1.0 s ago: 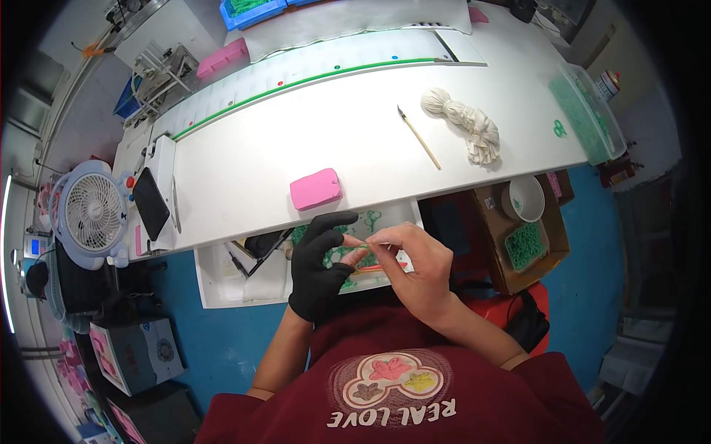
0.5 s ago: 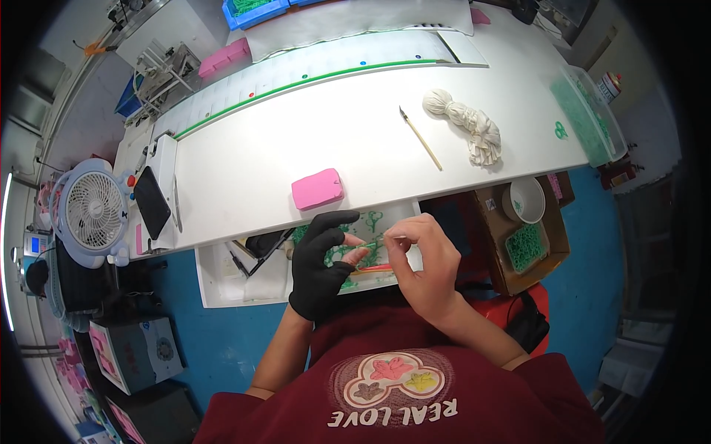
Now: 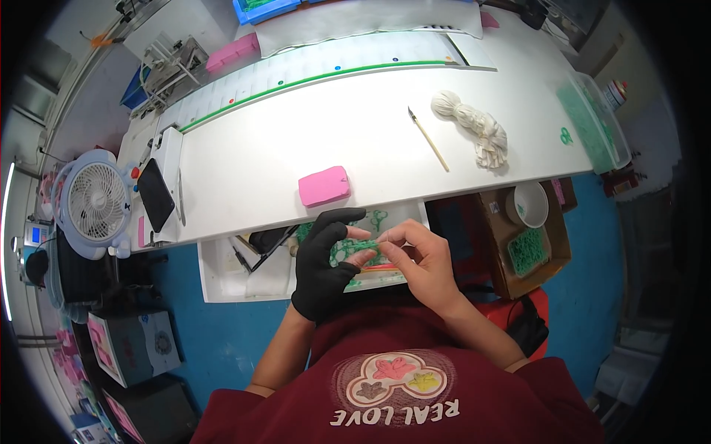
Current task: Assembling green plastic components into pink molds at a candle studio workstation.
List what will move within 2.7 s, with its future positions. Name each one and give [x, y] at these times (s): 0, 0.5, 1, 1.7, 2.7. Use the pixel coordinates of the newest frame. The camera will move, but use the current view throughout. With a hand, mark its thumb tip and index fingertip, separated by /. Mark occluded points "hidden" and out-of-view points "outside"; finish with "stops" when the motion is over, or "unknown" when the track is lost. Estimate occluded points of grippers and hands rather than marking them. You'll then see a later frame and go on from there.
right hand: [384, 247]/[380, 242] [381, 247]/[380, 243] [395, 236]/[397, 228] [382, 251]/[382, 242] [386, 252]/[393, 239]

